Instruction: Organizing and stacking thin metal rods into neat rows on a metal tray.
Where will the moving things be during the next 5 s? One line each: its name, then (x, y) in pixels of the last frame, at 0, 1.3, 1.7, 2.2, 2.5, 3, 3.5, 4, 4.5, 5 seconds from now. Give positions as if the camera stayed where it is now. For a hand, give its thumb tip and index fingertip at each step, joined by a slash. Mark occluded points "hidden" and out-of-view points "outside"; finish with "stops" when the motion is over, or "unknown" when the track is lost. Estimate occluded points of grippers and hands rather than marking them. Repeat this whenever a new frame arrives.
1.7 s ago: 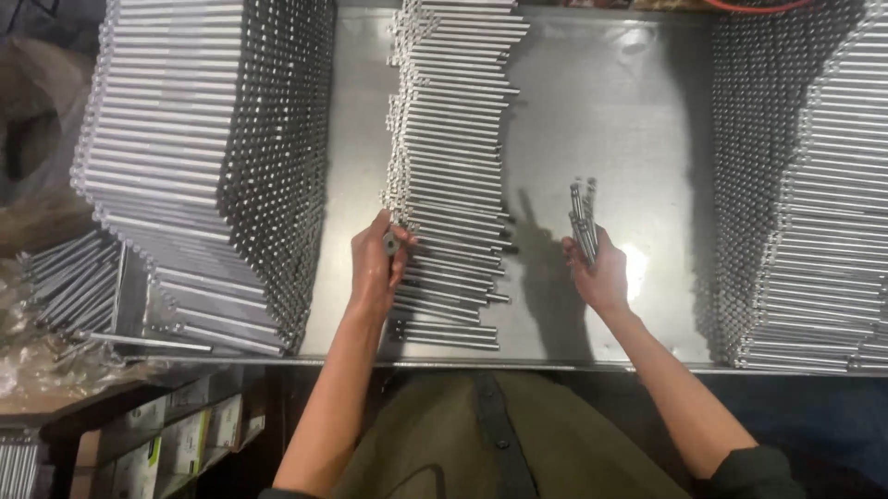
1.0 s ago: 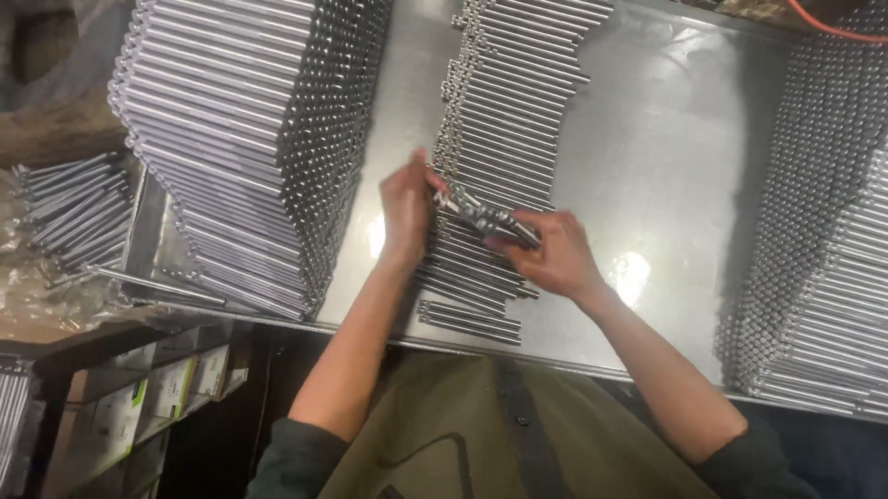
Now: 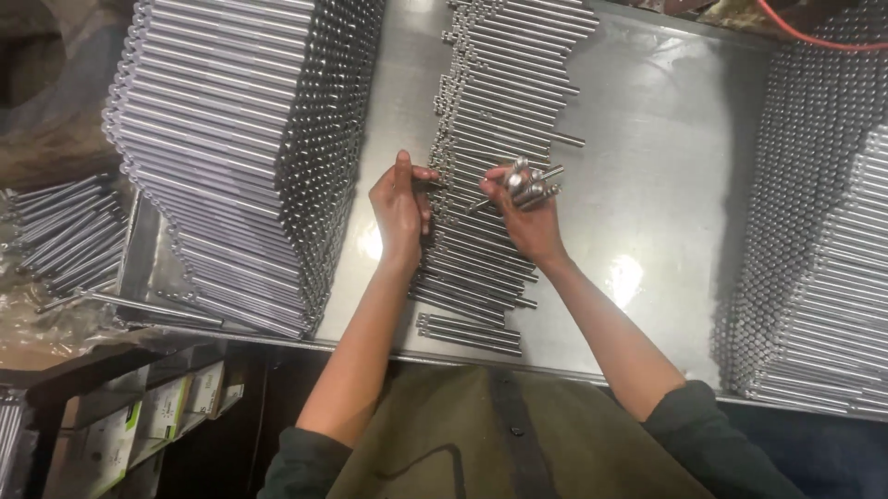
bundle of thin steel rods: (527, 187) (481, 205) (478, 246) (490, 206) (492, 225) (482, 225) (477, 238) (483, 219) hidden hidden
left hand: (399, 152)/(429, 179) (397, 182)/(421, 197) (430, 176)/(445, 214) (404, 156)/(424, 191) (447, 167)/(458, 208) (419, 162)/(443, 194) (463, 176)/(474, 217) (464, 169)/(477, 206) (423, 162)/(445, 190) (415, 175)/(437, 197)
right hand: (485, 186)/(487, 177) (522, 225)/(493, 202) (492, 272)/(478, 247) (531, 225)/(507, 212) (496, 244)/(492, 256) (523, 244)/(509, 228) (484, 255)/(470, 237) (491, 235)/(476, 220) (730, 241)/(773, 210) (839, 306)/outside

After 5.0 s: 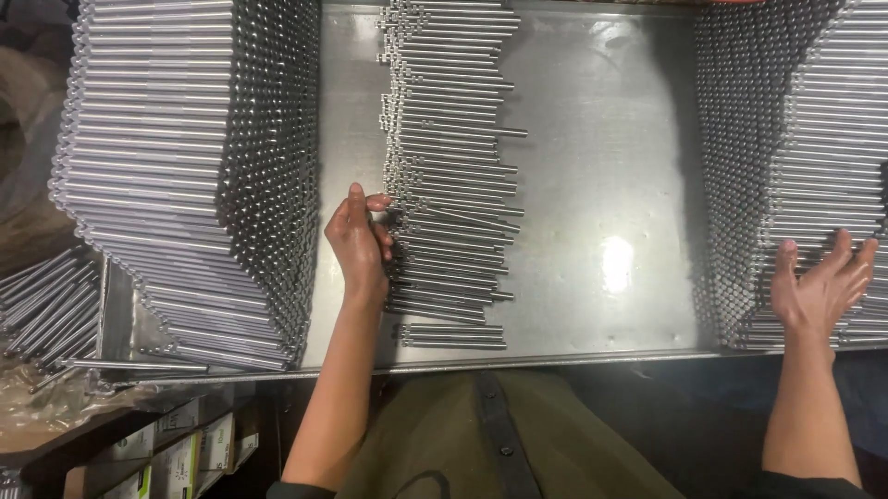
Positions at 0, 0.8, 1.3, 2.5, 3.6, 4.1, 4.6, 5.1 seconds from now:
bundle of thin steel rods: hidden (753, 259) (729, 249) (452, 281) (437, 277) (435, 286) (431, 273) (434, 240)
left hand: (355, 189)/(382, 207) (350, 205)/(373, 222) (354, 207)/(374, 227) (393, 220)/(412, 250) (394, 218)/(410, 248) (398, 224)/(417, 260) (372, 214)/(399, 242) (337, 194)/(373, 214)
right hand: (790, 242)/(845, 231) (682, 299)/(730, 231) (706, 236)/(731, 227) (452, 310)/(460, 311) (455, 300)/(437, 276) (464, 309)/(443, 284) (430, 300)/(434, 298) (471, 252)/(452, 236)

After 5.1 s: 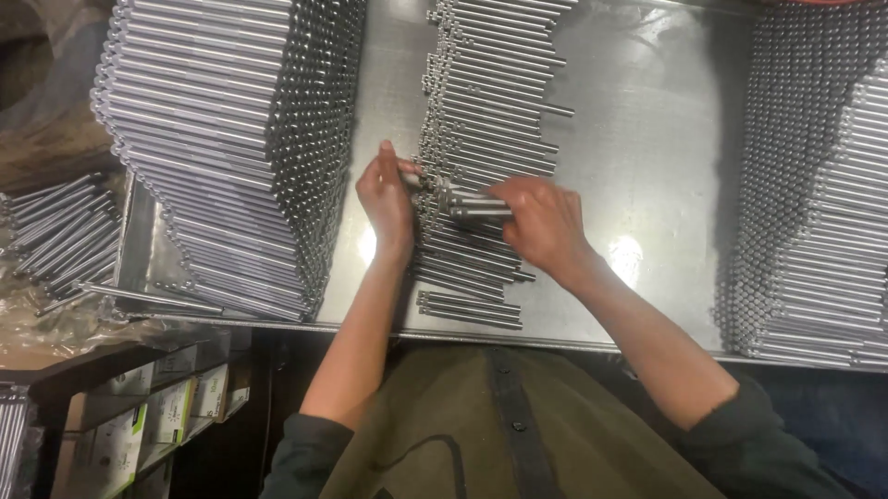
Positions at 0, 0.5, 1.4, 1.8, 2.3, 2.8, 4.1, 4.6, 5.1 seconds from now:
bundle of thin steel rods: (475, 205) (473, 226) (452, 248) (447, 269) (450, 263) (454, 252) (446, 259) (438, 258) hidden
left hand: (384, 145)/(417, 171) (432, 169)/(447, 204) (384, 193)/(410, 218) (427, 209)/(441, 245) (412, 199)/(427, 240) (393, 197)/(422, 225) (429, 216)/(450, 252) (415, 211)/(435, 245) (353, 189)/(390, 218)
right hand: (511, 222)/(494, 203) (490, 238)/(491, 238) (495, 263)/(473, 231) (470, 295)/(457, 269) (459, 282)/(443, 272) (474, 267)/(461, 250) (447, 271)/(445, 287) (452, 273)/(437, 259) (482, 238)/(476, 221)

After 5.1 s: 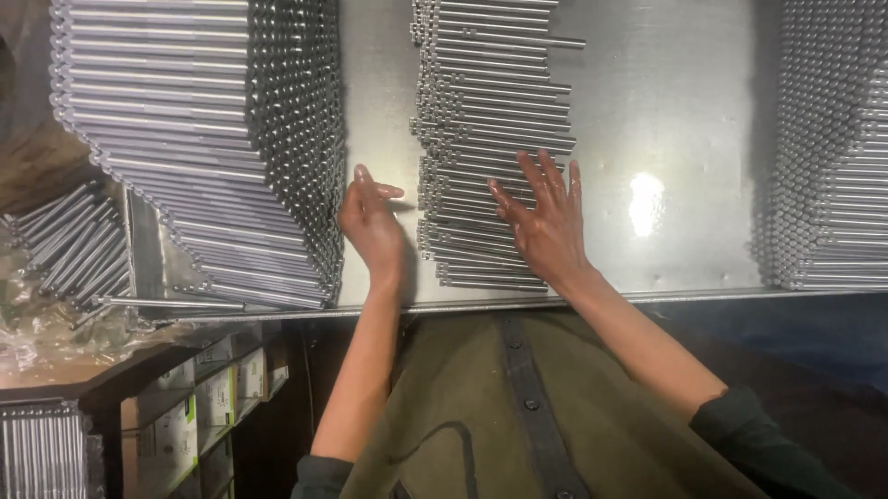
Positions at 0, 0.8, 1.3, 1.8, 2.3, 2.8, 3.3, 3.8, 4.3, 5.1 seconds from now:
bundle of thin steel rods: hidden hidden (827, 220) (705, 178) (542, 187) (501, 126) (505, 137) (504, 131) (506, 125) (509, 138)
left hand: (355, 173)/(398, 198) (409, 167)/(426, 180) (423, 169)/(437, 188) (408, 168)/(425, 190) (482, 115)/(495, 150) (422, 54)/(449, 89) (466, 70)/(476, 115) (444, 70)/(470, 112) (470, 56)/(476, 107) (457, 61)/(479, 110)
right hand: (498, 206)/(489, 189) outside (773, 244)/(826, 185) (673, 163)/(690, 165) (538, 221)/(532, 219) (552, 150)/(524, 113) (541, 173)/(527, 137) (545, 165)/(522, 127) (532, 162)/(519, 126) (512, 166)/(505, 159)

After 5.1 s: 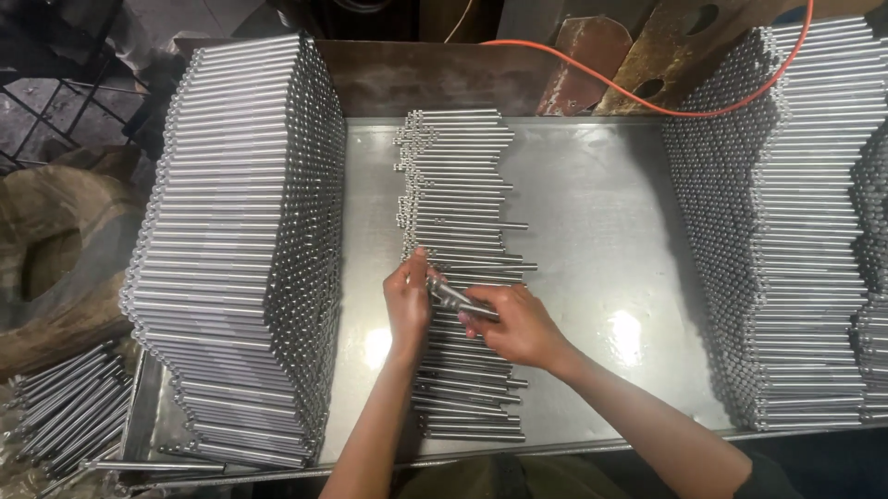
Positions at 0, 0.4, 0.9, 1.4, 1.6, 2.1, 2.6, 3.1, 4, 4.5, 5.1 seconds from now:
small metal ring gauge: hidden hidden hidden hidden hidden hidden hidden hidden (424, 308) (435, 316) (441, 322)
left hand: (422, 247)/(440, 280) (426, 254)/(448, 287) (421, 250)/(435, 282) (417, 248)/(433, 277) (430, 260)/(449, 289) (422, 260)/(441, 286) (399, 256)/(421, 282) (393, 247)/(415, 279) (418, 272)/(429, 299) (426, 283)/(440, 306) (432, 288)/(444, 311)
right hand: (468, 323)/(462, 317) (470, 319)/(454, 305) (472, 311)/(477, 318) (471, 319)/(454, 297) (476, 328)/(453, 304) (465, 317)/(451, 303) (474, 305)/(459, 304) (483, 302)/(469, 283) (527, 183)/(517, 151) (862, 104)/(880, 84) (733, 147)/(769, 95)

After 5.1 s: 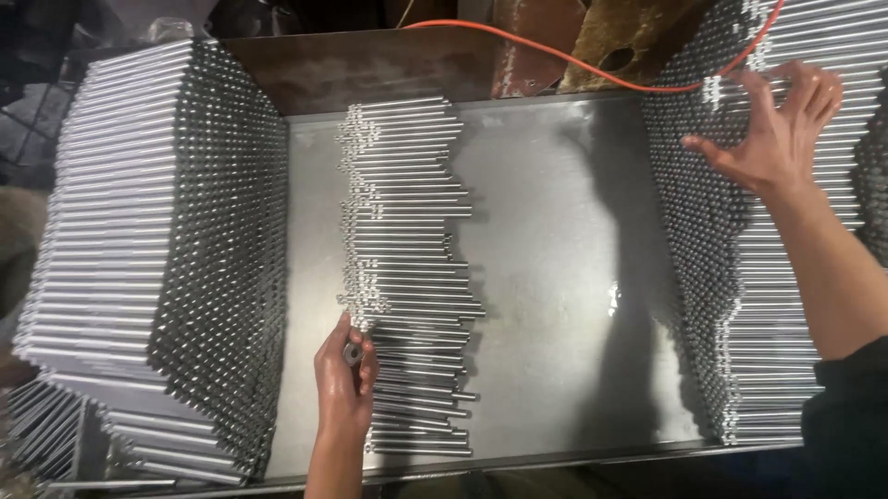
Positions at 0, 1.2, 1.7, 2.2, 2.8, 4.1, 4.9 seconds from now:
bundle of thin steel rods: (756, 89) (450, 312) (381, 343) (392, 278) (381, 287) (370, 310) (360, 315)
left hand: (346, 316)/(355, 342) (308, 325)/(349, 336) (323, 308)/(347, 326) (310, 259)/(335, 280) (309, 251)/(339, 278) (312, 268)/(329, 299) (302, 271)/(329, 299)
right hand: (685, 140)/(731, 74) (452, 332)/(450, 321) (383, 367)/(397, 356) (427, 302)/(408, 274) (400, 308)/(392, 279) (382, 325)/(374, 311) (367, 325)/(367, 336)

